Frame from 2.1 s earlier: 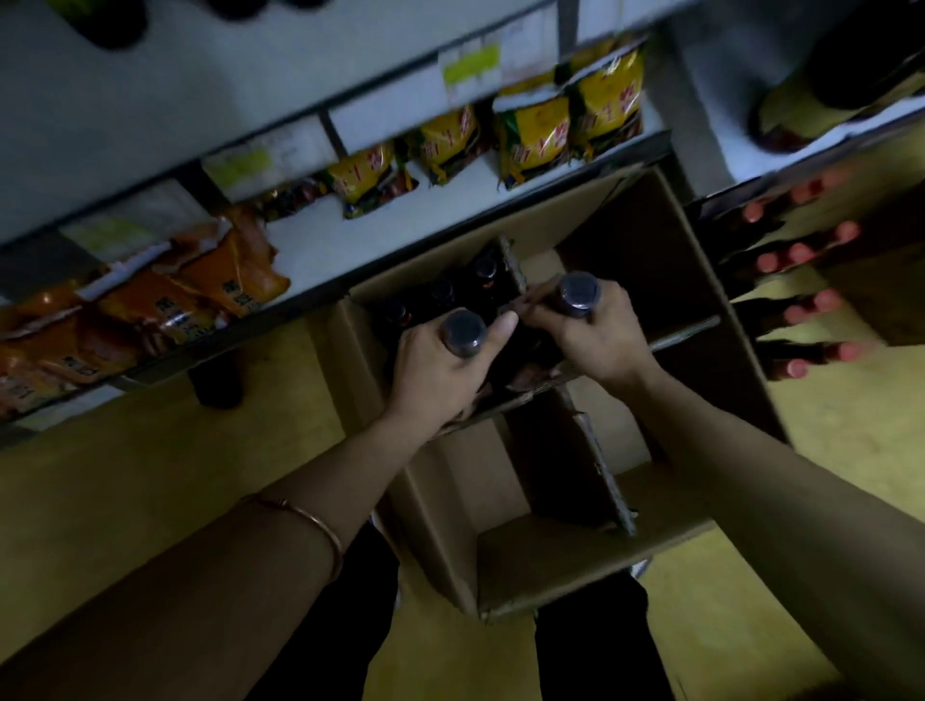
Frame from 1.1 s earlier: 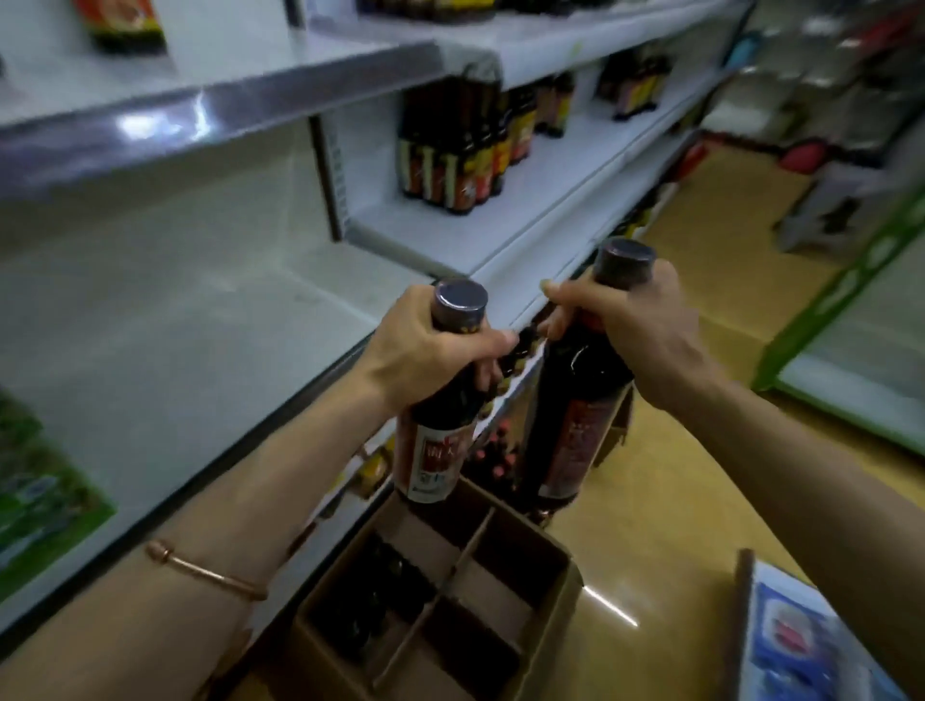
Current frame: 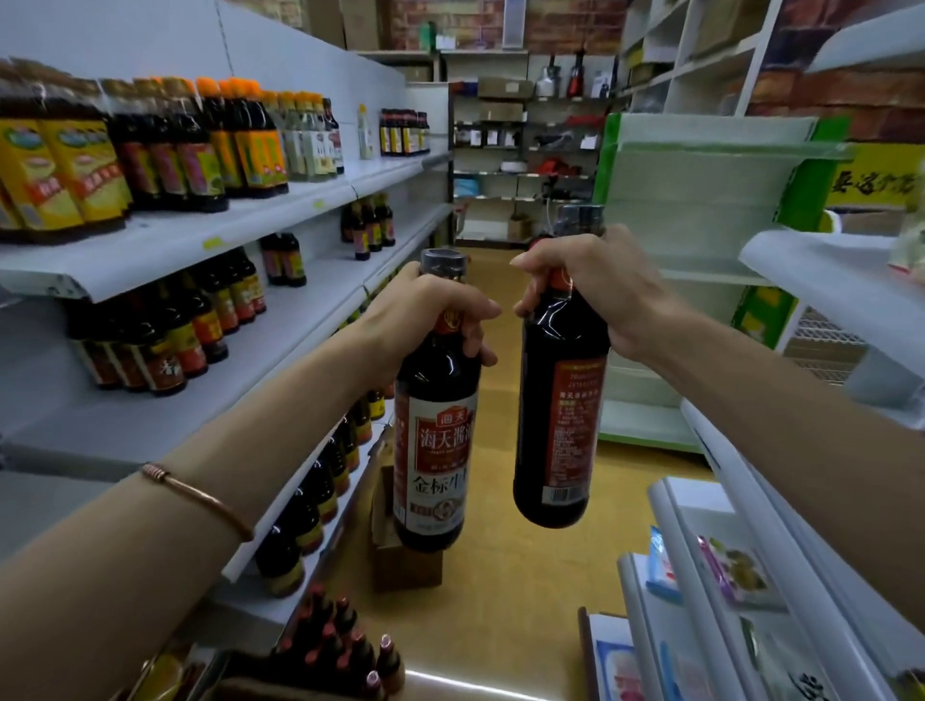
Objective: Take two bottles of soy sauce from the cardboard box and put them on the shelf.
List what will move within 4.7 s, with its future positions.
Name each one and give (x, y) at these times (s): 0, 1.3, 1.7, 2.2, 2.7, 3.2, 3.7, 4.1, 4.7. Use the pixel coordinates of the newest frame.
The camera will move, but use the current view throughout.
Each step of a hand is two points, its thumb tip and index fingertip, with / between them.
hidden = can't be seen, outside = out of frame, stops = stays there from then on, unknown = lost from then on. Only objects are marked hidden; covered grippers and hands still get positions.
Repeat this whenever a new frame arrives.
dark soy sauce bottle with red and white label: (437, 419) (501, 187) (464, 165) (438, 146) (408, 132) (372, 134) (350, 142) stops
dark soy sauce bottle with red and white label: (562, 383) (534, 182) (490, 169) (456, 145) (420, 130) (387, 133) (366, 135) (364, 134) (355, 136)
left hand: (492, 313)/(471, 334) (510, 163)/(507, 166) (472, 145)/(469, 148) (440, 122)/(442, 125) (411, 109)/(411, 110) (372, 110)/(377, 112) (347, 112)/(347, 117) (365, 131)/(347, 117) (362, 135)/(345, 121)
right hand: (514, 261)/(527, 289) (520, 141)/(524, 149) (477, 134)/(479, 140) (445, 114)/(450, 119) (410, 102)/(414, 106) (373, 109)/(379, 112) (349, 110)/(349, 113) (362, 133)/(351, 120) (358, 148)/(346, 140)

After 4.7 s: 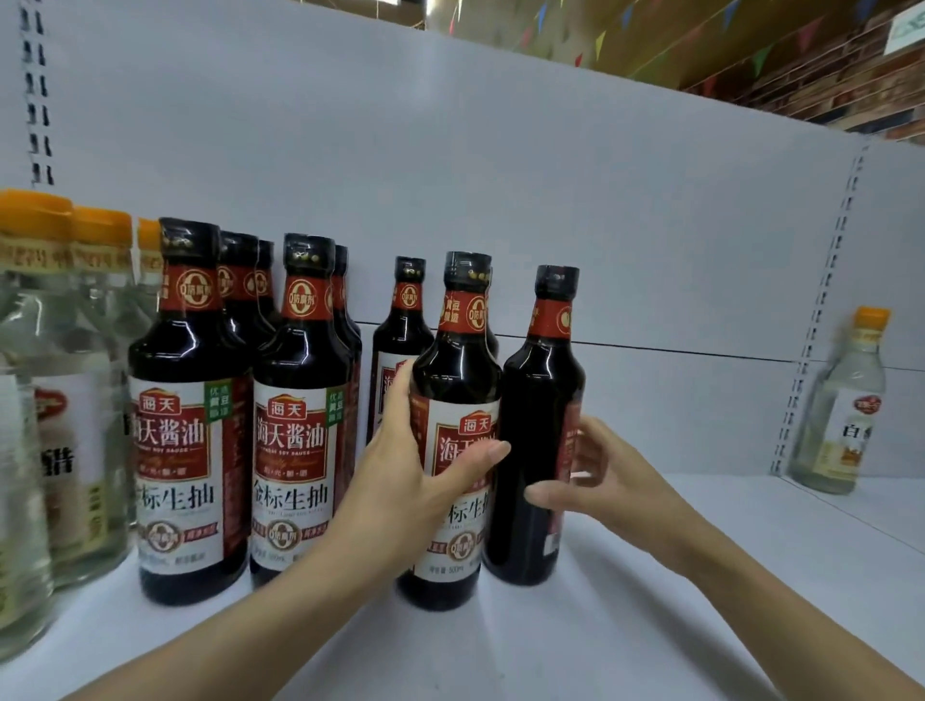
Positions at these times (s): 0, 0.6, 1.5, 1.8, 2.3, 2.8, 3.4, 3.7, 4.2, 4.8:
dark soy sauce bottle with red and white label: (454, 441) (443, 418) (411, 398) (407, 393) (408, 397) (404, 398) (391, 412) (391, 412) hidden hidden
dark soy sauce bottle with red and white label: (535, 434) (525, 424) (487, 412) (478, 406) (479, 407) (520, 408) (667, 499) hidden hidden hidden
left hand: (508, 449)/(449, 352) (476, 504)/(416, 413) (429, 476)/(356, 409) (424, 478)/(360, 408) (420, 476)/(366, 410) (422, 478)/(376, 429) outside unknown
right hand: (520, 495)/(527, 427) (476, 527)/(508, 457) (471, 529)/(478, 476) (446, 525)/(472, 473) (444, 518)/(469, 468) (506, 481)/(497, 451) unknown

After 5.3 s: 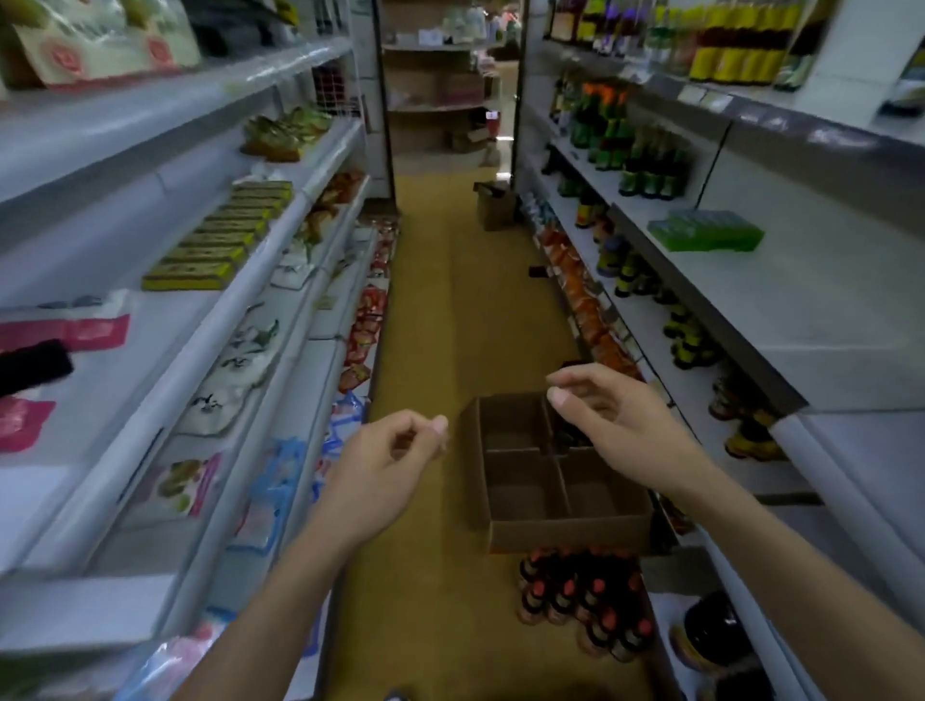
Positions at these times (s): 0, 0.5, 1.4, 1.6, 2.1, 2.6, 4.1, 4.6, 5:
dark soy sauce bottle with red and white label: hidden hidden (592, 348) (592, 348) (579, 406) (568, 424) (612, 268) (611, 147) (533, 132)
dark soy sauce bottle with red and white label: hidden hidden (598, 352) (598, 352) (582, 412) (578, 436) (624, 259) (591, 119) (483, 85)
left hand: (453, 413)/(448, 450) (533, 307)/(537, 310) (591, 304)/(596, 310) (568, 334)/(575, 341) (575, 408)/(589, 412) (573, 432)/(580, 430) (639, 264)/(625, 262) (619, 104)/(609, 105) (521, 73)/(524, 75)
right hand: (549, 388)/(542, 380) (591, 285)/(590, 289) (605, 319)/(613, 328) (583, 336)/(589, 351) (579, 411)/(590, 423) (582, 432)/(589, 441) (658, 255)/(643, 258) (648, 67)/(623, 90) (540, 13)/(511, 42)

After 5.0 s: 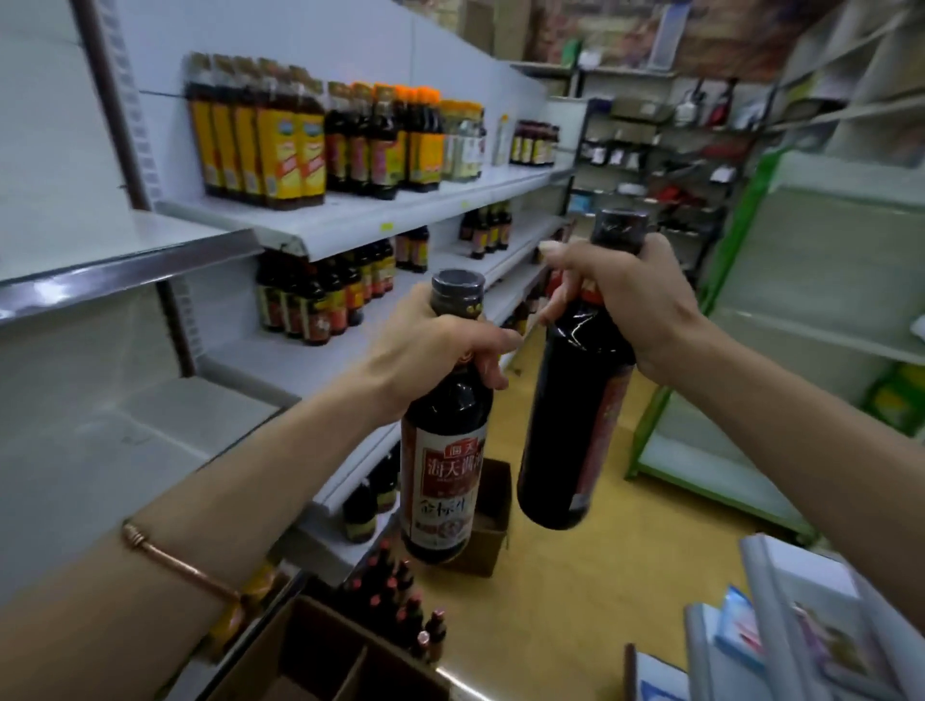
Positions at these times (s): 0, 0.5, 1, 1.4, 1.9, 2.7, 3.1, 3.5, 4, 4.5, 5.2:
dark soy sauce bottle with red and white label: (445, 434) (617, 377) (630, 264) (627, 235) (604, 205) (537, 147) (516, 142) (506, 148) (500, 146) (494, 147) (491, 146)
dark soy sauce bottle with red and white label: (578, 390) (720, 356) (695, 245) (678, 223) (642, 192) (556, 143) (525, 140) (510, 148) (506, 145) (499, 146) (496, 146)
left hand: (518, 340)/(487, 366) (668, 306)/(669, 317) (666, 229)/(659, 230) (650, 202)/(648, 205) (617, 179)/(618, 180) (546, 122)/(549, 124) (519, 121)/(524, 122) (504, 130)/(509, 131) (505, 129)/(497, 125) (502, 165)/(488, 151) (496, 162)/(479, 150)
right hand: (538, 244)/(559, 299) (683, 253)/(699, 284) (685, 185)/(689, 204) (669, 177)/(673, 190) (634, 155)/(631, 166) (551, 111)/(555, 115) (520, 111)/(523, 116) (501, 122)/(505, 128) (503, 139)/(497, 131) (504, 138)/(490, 141) (497, 167)/(486, 158)

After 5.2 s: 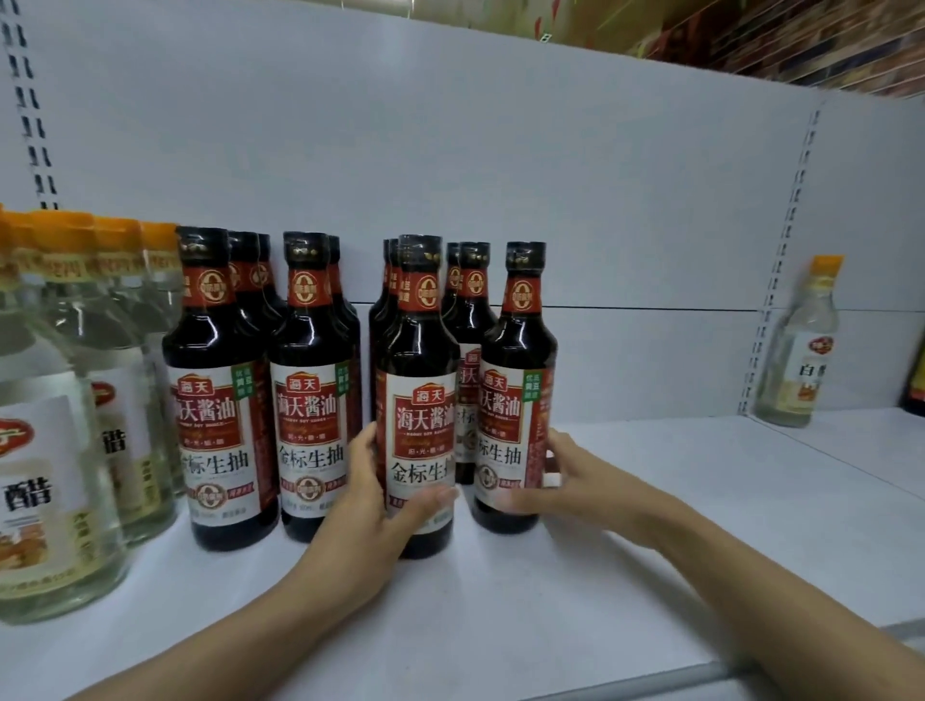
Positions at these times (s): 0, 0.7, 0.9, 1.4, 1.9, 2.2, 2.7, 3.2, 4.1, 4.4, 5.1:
dark soy sauce bottle with red and white label: (418, 405) (412, 395) (415, 392) (418, 395) (414, 393) (412, 395) (362, 441) hidden hidden hidden hidden
dark soy sauce bottle with red and white label: (515, 396) (503, 401) (502, 400) (495, 404) (491, 395) (488, 394) (465, 446) hidden hidden hidden hidden
left hand: (448, 487)/(397, 407) (438, 462)/(398, 391) (444, 462)/(400, 391) (440, 459)/(366, 381) (430, 456)/(361, 379) (429, 455)/(368, 378) (323, 624)/(332, 511) unknown
right hand: (491, 503)/(487, 434) (482, 494)/(495, 430) (482, 493)/(495, 431) (473, 496)/(484, 429) (466, 478)/(480, 421) (468, 483)/(481, 425) (330, 636)/(371, 497) unknown

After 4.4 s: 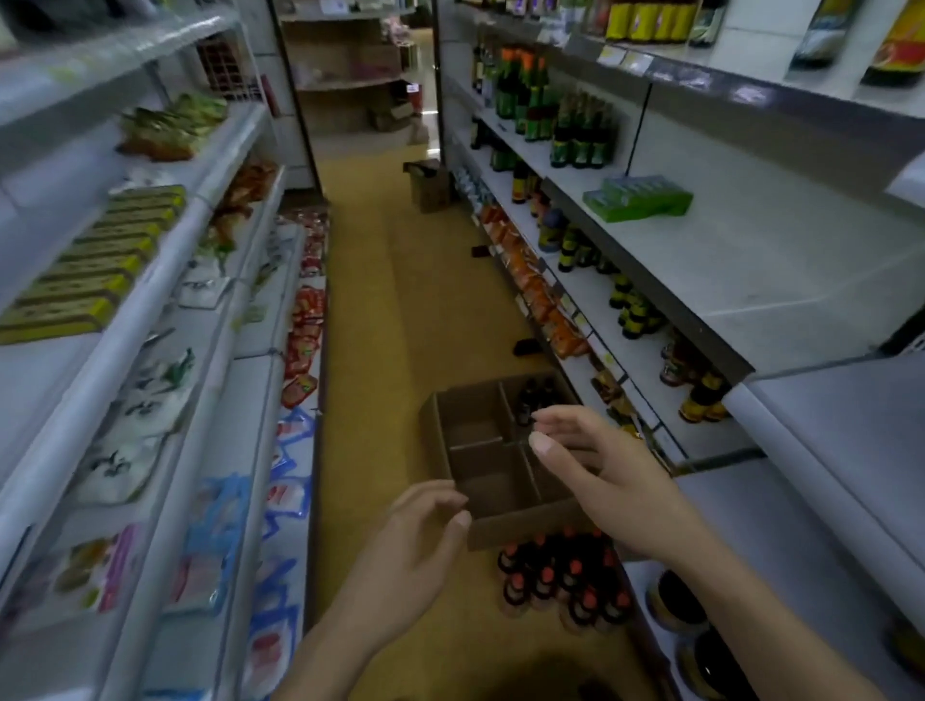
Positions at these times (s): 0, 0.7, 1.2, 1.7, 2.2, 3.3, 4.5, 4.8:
dark soy sauce bottle with red and white label: hidden hidden hidden (543, 312) (535, 369) (520, 396) (545, 206) (524, 167)
dark soy sauce bottle with red and white label: hidden hidden hidden (556, 362) (556, 362) (542, 392) (533, 169) (472, 121)
left hand: (469, 512)/(478, 508) (488, 263)/(494, 262) (539, 268)/(550, 269) (536, 300)/(541, 305) (529, 364)/(538, 368) (530, 403)/(527, 401) (561, 194)/(551, 200) (526, 142)/(519, 144)
right hand: (538, 441)/(527, 410) (555, 193)/(553, 196) (598, 223)/(601, 229) (576, 303)/(584, 314) (555, 373)/(563, 381) (554, 394)/(546, 401) (579, 183)/(560, 190) (519, 124)/(493, 127)

